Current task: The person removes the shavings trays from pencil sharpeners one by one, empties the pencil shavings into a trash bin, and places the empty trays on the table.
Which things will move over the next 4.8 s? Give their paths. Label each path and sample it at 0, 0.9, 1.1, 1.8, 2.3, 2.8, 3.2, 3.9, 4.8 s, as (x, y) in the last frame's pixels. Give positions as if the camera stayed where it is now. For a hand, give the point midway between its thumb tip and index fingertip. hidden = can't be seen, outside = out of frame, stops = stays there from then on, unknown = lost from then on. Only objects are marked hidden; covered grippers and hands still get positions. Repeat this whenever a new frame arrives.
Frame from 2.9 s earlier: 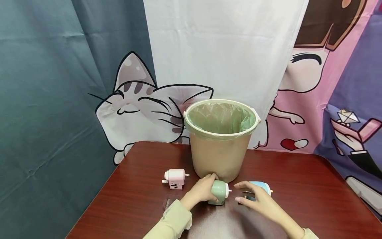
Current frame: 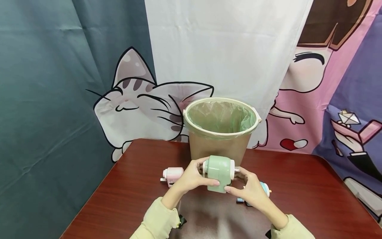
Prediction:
green pencil sharpener: (219, 173) (215, 172) (214, 171) (217, 170) (216, 176) (212, 175) (208, 177) (206, 177) (213, 190)
clear green-tinted shavings tray: hidden hidden hidden hidden hidden (220, 186) (224, 183) (231, 179) (237, 172)
left hand: (219, 174) (215, 173) (214, 171) (217, 170) (216, 175) (212, 176) (208, 176) (207, 177) (213, 191)
right hand: (226, 180) (224, 179) (222, 178) (225, 177) (222, 182) (223, 182) (225, 182) (235, 180) (242, 175)

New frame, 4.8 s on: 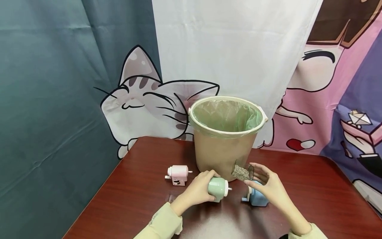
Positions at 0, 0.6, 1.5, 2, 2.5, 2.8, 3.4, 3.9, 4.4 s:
clear green-tinted shavings tray: (242, 171) (241, 168) (239, 167) (241, 165) (246, 164) (247, 165) (247, 163) (241, 161) (234, 157)
left hand: (217, 190) (219, 191) (221, 191) (221, 173) (203, 155) (186, 132) (191, 102) (194, 105) (193, 110)
right hand: (247, 174) (248, 172) (246, 168) (249, 167) (253, 165) (255, 166) (254, 163) (249, 160) (241, 155)

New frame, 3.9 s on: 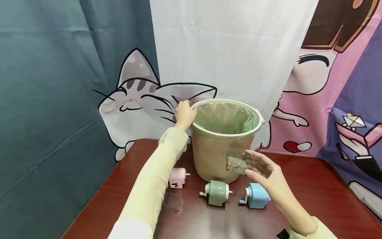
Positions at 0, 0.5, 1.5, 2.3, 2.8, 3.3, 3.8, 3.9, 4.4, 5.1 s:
clear green-tinted shavings tray: (239, 163) (231, 159) (235, 84) (238, 74) (233, 87) (239, 91) (238, 91) (238, 92) (238, 93) (235, 93)
right hand: (246, 161) (238, 156) (243, 79) (244, 65) (237, 80) (237, 83) (236, 82) (236, 83) (234, 87) (231, 94)

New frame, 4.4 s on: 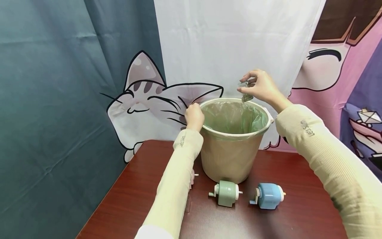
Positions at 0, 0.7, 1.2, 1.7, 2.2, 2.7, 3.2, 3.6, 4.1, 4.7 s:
clear green-tinted shavings tray: (245, 92) (242, 92) (243, 93) (245, 99) (238, 100) (238, 99) (242, 98) (240, 102) (246, 99) (247, 110)
right hand: (241, 86) (238, 93) (239, 96) (239, 95) (242, 97) (244, 96) (248, 98) (246, 101) (253, 100) (255, 111)

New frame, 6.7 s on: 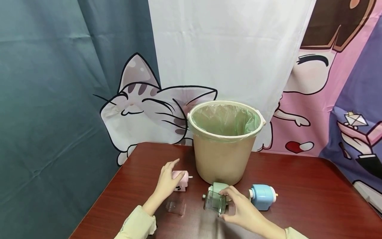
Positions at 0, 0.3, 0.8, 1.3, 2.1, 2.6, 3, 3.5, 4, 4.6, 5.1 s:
clear green-tinted shavings tray: (215, 202) (215, 210) (216, 217) stops
left hand: (181, 166) (179, 169) (177, 170) (177, 174) (177, 176) (183, 176) (206, 181) (244, 186) (264, 192) stops
right hand: (219, 207) (220, 213) (220, 220) (220, 224) (220, 222) (222, 215) (244, 195) (266, 194) (270, 195) (272, 196) (275, 189)

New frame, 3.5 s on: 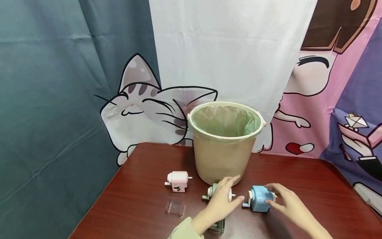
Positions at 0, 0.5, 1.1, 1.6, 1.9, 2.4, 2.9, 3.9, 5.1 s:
blue pencil sharpener: (261, 199) (261, 199) (262, 198) (264, 195) (264, 195) (251, 178) (237, 177) (225, 166) (224, 171)
left hand: (243, 187) (263, 193) (261, 196) (263, 195) (262, 192) (248, 175) (230, 171) (221, 166) (219, 170)
right hand: (265, 196) (270, 197) (272, 197) (275, 190) (281, 182) (271, 182) (246, 186) (230, 175) (230, 178)

